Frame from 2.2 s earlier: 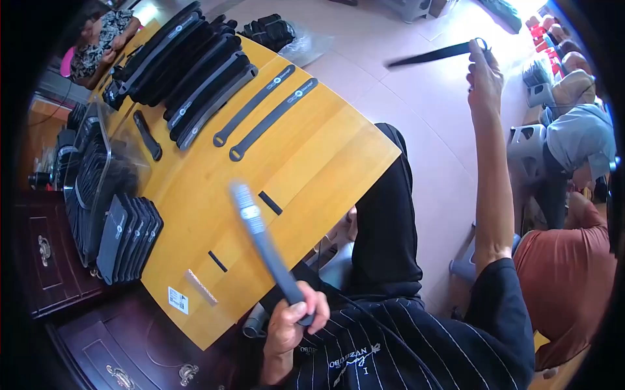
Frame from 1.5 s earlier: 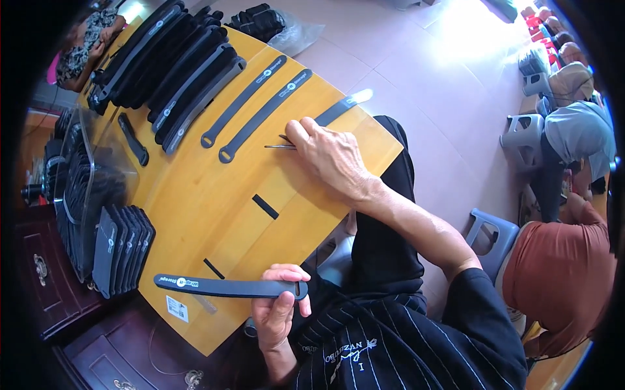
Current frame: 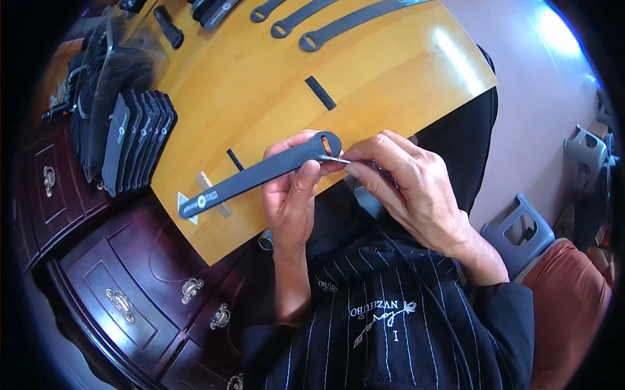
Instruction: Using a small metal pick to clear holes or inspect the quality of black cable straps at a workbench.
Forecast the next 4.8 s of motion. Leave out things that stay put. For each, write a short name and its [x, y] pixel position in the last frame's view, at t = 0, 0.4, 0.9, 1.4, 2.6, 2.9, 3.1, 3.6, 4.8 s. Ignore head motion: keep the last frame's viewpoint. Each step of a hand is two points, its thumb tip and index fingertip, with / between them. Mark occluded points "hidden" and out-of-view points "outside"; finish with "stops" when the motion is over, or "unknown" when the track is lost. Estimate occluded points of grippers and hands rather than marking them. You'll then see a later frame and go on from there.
small metal pick: [340, 161] [342, 149] [340, 158] [335, 157] [334, 153] [337, 155] [331, 158] [322, 145] [355, 170]
stack of black cable straps: [260, 174] [264, 187] [261, 182] [260, 192] [274, 214] [286, 223] [305, 231] [307, 224] [255, 191]
left hand: [310, 163]/[309, 135] [317, 162]/[308, 132] [319, 158]/[305, 135] [316, 159]/[298, 142] [318, 160]/[295, 148] [328, 164]/[308, 148] [323, 167]/[301, 160] [322, 161]/[290, 150] [310, 180]/[294, 152]
right hand: [356, 169]/[360, 155] [358, 161]/[362, 152] [358, 169]/[359, 157] [351, 165]/[349, 159] [352, 164]/[349, 151] [357, 167]/[353, 156] [348, 170]/[341, 156] [342, 156]/[337, 145] [372, 178]/[359, 158]

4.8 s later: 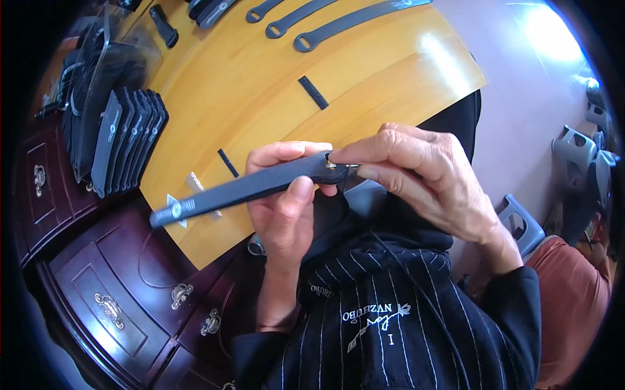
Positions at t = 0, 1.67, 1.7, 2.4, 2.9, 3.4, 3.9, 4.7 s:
small metal pick: [350, 166] [359, 187] [356, 187] [424, 37] [378, 63] [400, 70] [337, 166] [334, 162]
black cable strap: hidden [363, 213] [378, 188] [435, 47] [392, 57] [395, 53] stops
stack of black cable straps: [249, 187] [314, 126] [322, 124] [264, 140] [243, 171] [249, 164] [249, 176] hidden
left hand: [306, 175]/[288, 149] [315, 198]/[352, 221] [329, 200]/[365, 225] [261, 203]/[322, 194] [295, 213]/[318, 176] [296, 169]/[297, 137] [310, 163]/[285, 134] unknown
right hand: [367, 173]/[353, 154] [343, 219]/[323, 150] [336, 213]/[313, 154] [437, 55]/[440, 42] [377, 81]/[388, 56] [389, 77]/[405, 57] [350, 177]/[350, 163] [348, 174]/[344, 160]

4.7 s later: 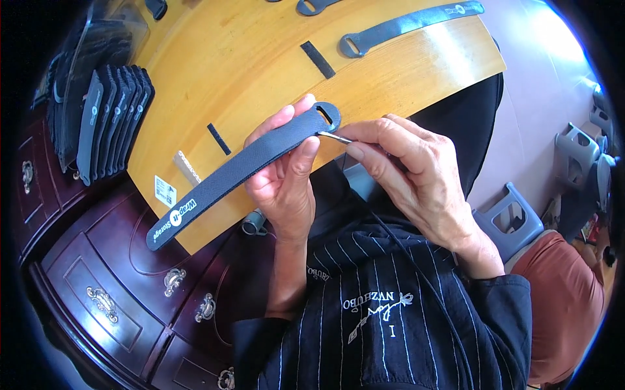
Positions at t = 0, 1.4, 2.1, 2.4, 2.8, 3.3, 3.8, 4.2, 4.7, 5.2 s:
small metal pick: [341, 138] [375, 95] [349, 160] [352, 150] [351, 145] [334, 123] [336, 117] [363, 82] [353, 95] [357, 110]
stack of black cable straps: hidden [357, 222] [284, 219] [291, 216] [293, 209] [316, 206] [324, 205] [375, 195] [312, 200] [272, 205]
right hand: [357, 153]/[352, 136] [395, 123]/[398, 110] [369, 181]/[364, 157] [373, 168]/[368, 145] [373, 161]/[363, 136] [358, 142]/[350, 123] [354, 126]/[353, 114] [379, 93]/[367, 84] [369, 108]/[362, 93] [364, 126]/[362, 103]

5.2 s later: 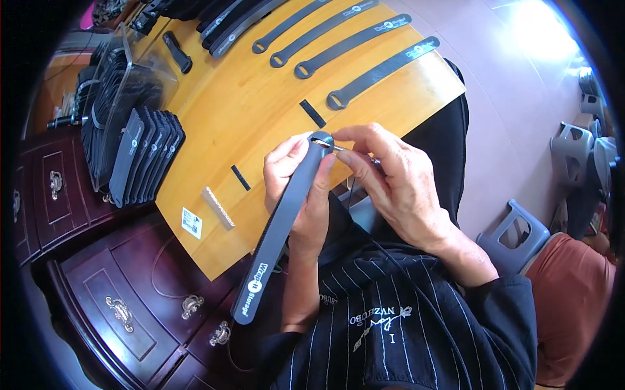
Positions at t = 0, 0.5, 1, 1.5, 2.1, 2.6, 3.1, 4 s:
small metal pick: [340, 149] [331, 188] [348, 212] [319, 220] [344, 202] [335, 210] hidden hidden
black cable strap: hidden hidden hidden hidden [319, 212] [348, 212] [547, 104] [504, 171]
stack of black cable straps: [283, 222] [258, 203] [278, 227] [258, 211] [262, 194] [300, 186] [423, 200] [193, 117]
left hand: [329, 157]/[300, 146] [328, 200]/[310, 176] [363, 230]/[342, 207] [335, 219]/[344, 197] [279, 223]/[315, 247] [303, 232]/[343, 266] [367, 255]/[361, 229] [192, 146]/[190, 145]
right hand: [346, 160]/[343, 144] [349, 194]/[347, 181] [373, 215]/[365, 201] [352, 230]/[332, 209] [353, 213]/[337, 187] [324, 221]/[318, 209] unknown

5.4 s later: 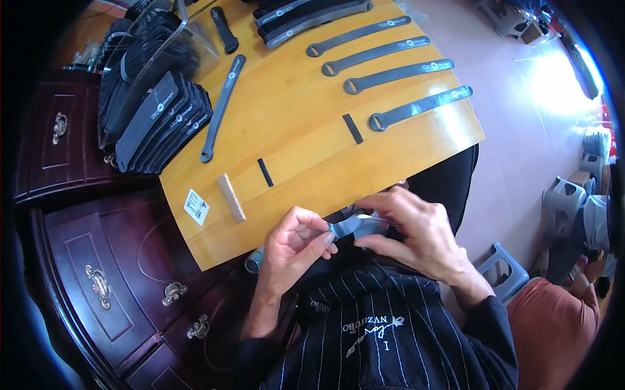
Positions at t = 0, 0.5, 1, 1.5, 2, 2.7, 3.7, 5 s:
small metal pick: hidden hidden hidden hidden [385, 200] [378, 85] [373, 89] [359, 95]
black cable strap: [356, 225] [364, 234] [373, 234] [374, 238] [324, 218] [301, 136] stops
left hand: [330, 236]/[323, 226] [344, 245]/[336, 238] [350, 244]/[345, 237] [343, 247]/[340, 238] [266, 223]/[252, 209] [238, 172]/[236, 169] [251, 164]/[245, 164] [247, 160]/[243, 161]
right hand: [368, 240]/[370, 207] outside/[407, 389] [432, 274]/[432, 243] [433, 308]/[442, 280] [376, 220]/[377, 206] [360, 106]/[366, 95] [360, 100]/[373, 97] [354, 104]/[366, 97]

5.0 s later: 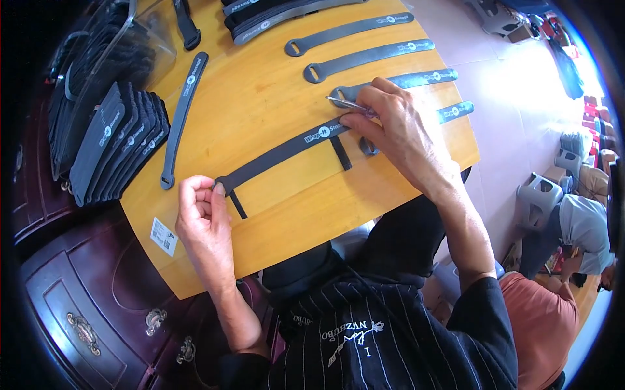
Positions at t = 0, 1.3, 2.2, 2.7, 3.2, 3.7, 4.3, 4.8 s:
small metal pick: [352, 106] [318, 118] [413, 139] [407, 168] [423, 138] [415, 114] stops
black cable strap: [441, 116] [441, 116] [440, 159] [364, 192] [285, 183] [259, 167] [260, 165] [262, 161]
left hand: [218, 184]/[213, 185] [310, 191]/[285, 142] [347, 173]/[330, 124] [277, 214]/[276, 206] [235, 223]/[234, 208] [225, 201]/[215, 198] [228, 197]/[218, 197] [231, 195]/[221, 193]
right hand: [346, 118]/[359, 108] [318, 126]/[336, 117] [410, 156]/[418, 144] [401, 181]/[408, 169] [398, 159]/[408, 157] [389, 137]/[403, 134] [387, 134]/[399, 132] [383, 129]/[395, 129]

